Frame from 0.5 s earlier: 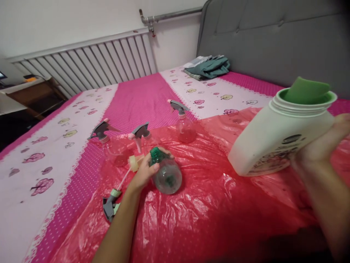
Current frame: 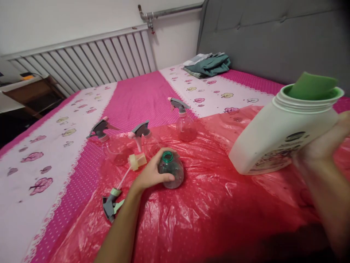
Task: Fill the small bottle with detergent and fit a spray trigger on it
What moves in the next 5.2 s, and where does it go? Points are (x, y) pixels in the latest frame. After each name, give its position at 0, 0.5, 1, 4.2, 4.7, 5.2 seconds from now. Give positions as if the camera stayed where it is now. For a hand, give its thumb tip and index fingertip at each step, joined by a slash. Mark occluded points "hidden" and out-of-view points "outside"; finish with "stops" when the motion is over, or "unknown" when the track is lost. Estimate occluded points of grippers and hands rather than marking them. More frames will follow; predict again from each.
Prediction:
small green translucent bottle: (171, 171) (172, 171) (172, 170) (173, 169) (189, 165) (189, 167)
white detergent jug with green spout: (284, 134) (285, 135) (286, 134) hidden (268, 125) (254, 130)
left hand: (178, 179)/(174, 154) (181, 179)/(176, 156) (181, 179)/(176, 156) (185, 179)/(176, 152) (201, 175)/(192, 154) (202, 178)/(193, 154)

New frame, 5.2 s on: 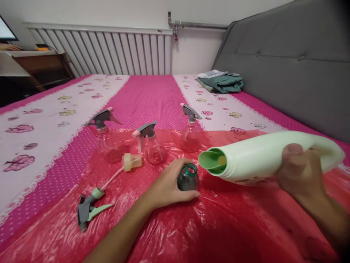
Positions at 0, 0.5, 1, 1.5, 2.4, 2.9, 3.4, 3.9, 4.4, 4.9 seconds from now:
white detergent jug with green spout: (268, 157) (277, 153) (279, 152) (278, 150) (276, 152) (287, 152) (298, 152) (258, 157) stops
left hand: (201, 196)/(195, 166) (201, 196)/(196, 167) (201, 197)/(197, 167) (201, 197)/(197, 167) (201, 197)/(197, 167) (199, 194)/(191, 167) (196, 191)/(189, 166) (196, 191)/(190, 168) (194, 186)/(189, 167) (190, 176)/(190, 167)
right hand: (283, 144)/(276, 162) (274, 151)/(282, 165) (275, 156)/(278, 161) (278, 156)/(272, 151) (285, 148)/(292, 166) unknown

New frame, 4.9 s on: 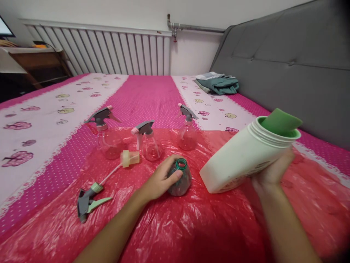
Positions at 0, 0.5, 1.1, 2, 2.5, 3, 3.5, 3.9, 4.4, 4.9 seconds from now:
left hand: (184, 171)/(185, 163) (193, 203)/(191, 168) (190, 198)/(191, 168) (189, 186)/(183, 162) stops
right hand: (294, 138)/(269, 146) (299, 142)/(272, 147) (296, 142)/(269, 144) (295, 143)/(267, 143) (298, 144)/(270, 145) (298, 145)/(263, 143) (295, 143)/(269, 146) (295, 142)/(265, 142) (297, 144)/(266, 140) (295, 141)/(266, 143)

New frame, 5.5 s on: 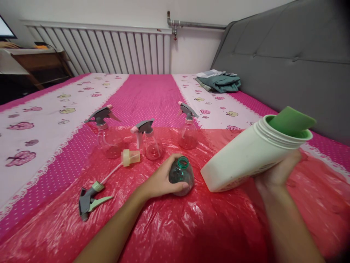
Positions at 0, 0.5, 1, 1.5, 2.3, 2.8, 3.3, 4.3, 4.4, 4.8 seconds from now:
small green translucent bottle: (181, 176) (181, 176) (181, 176) (181, 176) (181, 177) (182, 179) (173, 177) (183, 180) stops
white detergent jug with green spout: (254, 153) (254, 153) (254, 153) (253, 154) (250, 154) (261, 153) (263, 152) (268, 151) (267, 150) (266, 148)
left hand: (190, 187)/(184, 161) (190, 187)/(184, 161) (190, 187)/(184, 161) (190, 187)/(184, 161) (189, 188)/(185, 163) (190, 195)/(187, 166) (178, 186)/(176, 158) (192, 194)/(190, 169) stops
right hand: (299, 140)/(268, 144) (299, 140)/(266, 145) (300, 140)/(268, 144) (301, 141)/(274, 146) (309, 132)/(275, 143) (295, 131)/(276, 147) unknown

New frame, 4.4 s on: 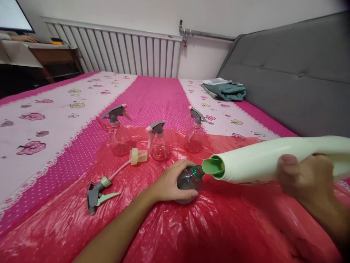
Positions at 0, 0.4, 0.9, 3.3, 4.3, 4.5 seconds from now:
small green translucent bottle: (190, 181) (190, 181) (191, 181) (182, 174) stops
white detergent jug with green spout: (278, 159) (277, 157) (277, 156) hidden (250, 163) (251, 162)
left hand: (199, 196)/(198, 171) (199, 195)/(198, 171) (200, 196)/(198, 171) (189, 172)/(183, 155) (189, 166)/(187, 157) (186, 162)/(184, 156)

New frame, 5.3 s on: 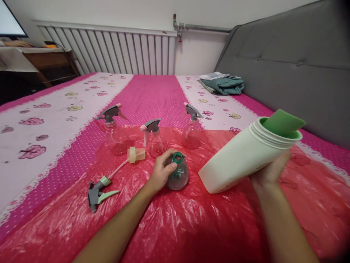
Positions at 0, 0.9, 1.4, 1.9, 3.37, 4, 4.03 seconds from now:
white detergent jug with green spout: (249, 156) (249, 155) (249, 155) (249, 156) (248, 156) (241, 156) (241, 156)
left hand: (180, 163)/(182, 158) (181, 164)/(182, 160) (181, 160)/(182, 158) (183, 161)/(183, 157) (185, 164)/(184, 158) (182, 188)/(186, 164) (183, 188)/(186, 165)
right hand: (288, 140)/(261, 138) (292, 140)/(263, 137) (292, 138)/(263, 140) (291, 139)/(263, 141) (290, 138)/(260, 139) (284, 138)/(262, 146) (284, 139)/(262, 146)

